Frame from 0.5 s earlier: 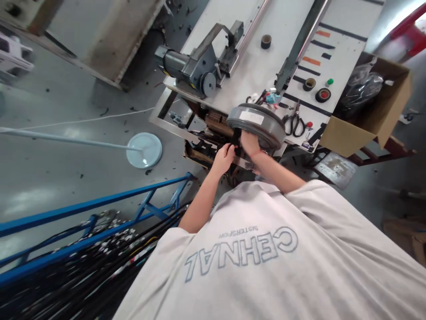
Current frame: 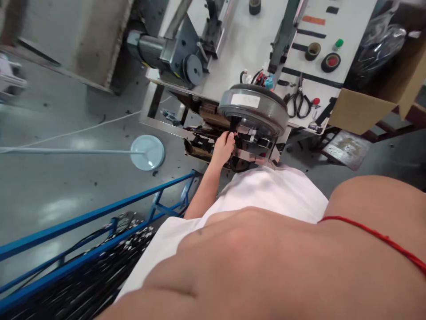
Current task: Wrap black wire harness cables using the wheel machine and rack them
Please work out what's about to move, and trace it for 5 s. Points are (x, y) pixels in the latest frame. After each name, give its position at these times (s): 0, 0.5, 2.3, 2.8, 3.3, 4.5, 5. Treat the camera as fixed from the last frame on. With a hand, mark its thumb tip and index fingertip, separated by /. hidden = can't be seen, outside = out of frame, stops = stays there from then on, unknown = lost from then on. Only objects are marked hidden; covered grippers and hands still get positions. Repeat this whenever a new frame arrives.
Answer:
black wire harness with connectors: (235, 124) (239, 133) (243, 94) (238, 104) hidden hidden hidden
dark green sliding clamp carriage: (285, 34) (285, 34) (285, 34) outside (297, 18) (285, 30) (285, 30)
left hand: (233, 133)/(236, 136) (227, 135)/(233, 143) (248, 126)/(251, 123) (244, 126)/(242, 122) unknown

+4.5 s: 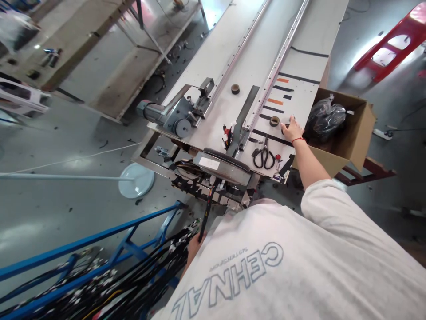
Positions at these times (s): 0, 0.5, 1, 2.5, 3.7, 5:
black wire harness with connectors: hidden hidden (220, 188) (216, 196) (220, 189) hidden
right hand: (282, 125)/(291, 117) (284, 122)/(291, 116) (280, 154)/(300, 151) (283, 148)/(297, 152) stops

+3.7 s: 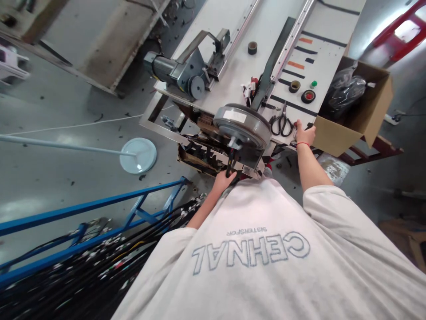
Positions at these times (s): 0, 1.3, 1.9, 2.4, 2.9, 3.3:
black wire harness with connectors: (232, 158) hidden (232, 152) (236, 146) (234, 143) (236, 146)

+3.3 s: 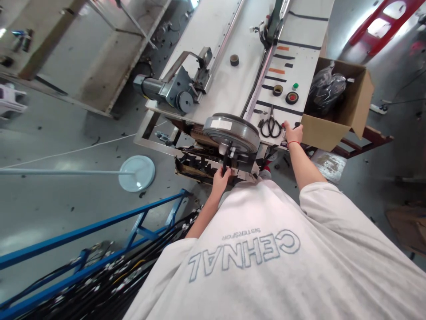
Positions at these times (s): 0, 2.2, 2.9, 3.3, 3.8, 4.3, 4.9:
black wire harness with connectors: (228, 153) (245, 112) (235, 112) (233, 114) (239, 118) (245, 116) (243, 123)
black-handled scissors: (270, 124) (270, 124) (278, 142) (239, 168) (281, 141) (268, 132) (268, 132)
left hand: (230, 168)/(229, 170) (232, 147)/(231, 154) (214, 147)/(210, 146) (214, 146)/(208, 142) (221, 152)/(231, 153) (241, 151)/(237, 161) (228, 167)/(230, 174)

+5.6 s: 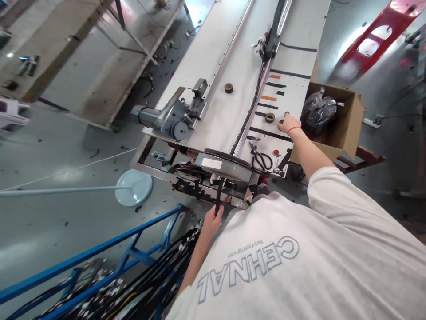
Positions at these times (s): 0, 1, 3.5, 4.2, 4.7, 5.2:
black wire harness with connectors: (234, 147) (230, 149) hidden (223, 179) (221, 178) (225, 180)
left hand: (223, 207)/(221, 213) (219, 187)/(218, 193) unknown
right hand: (277, 124)/(286, 117) (215, 180)/(217, 183) (280, 143)/(295, 142) stops

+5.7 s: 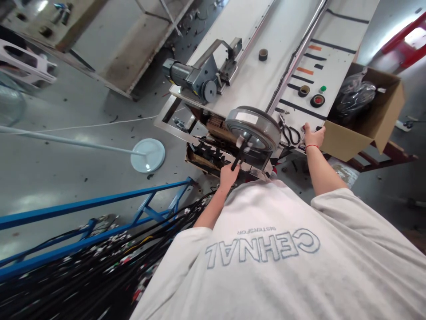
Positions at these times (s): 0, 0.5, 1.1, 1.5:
left hand: (238, 164)/(238, 171) (237, 167)/(236, 172) (237, 171)/(234, 179) (242, 158)/(240, 166)

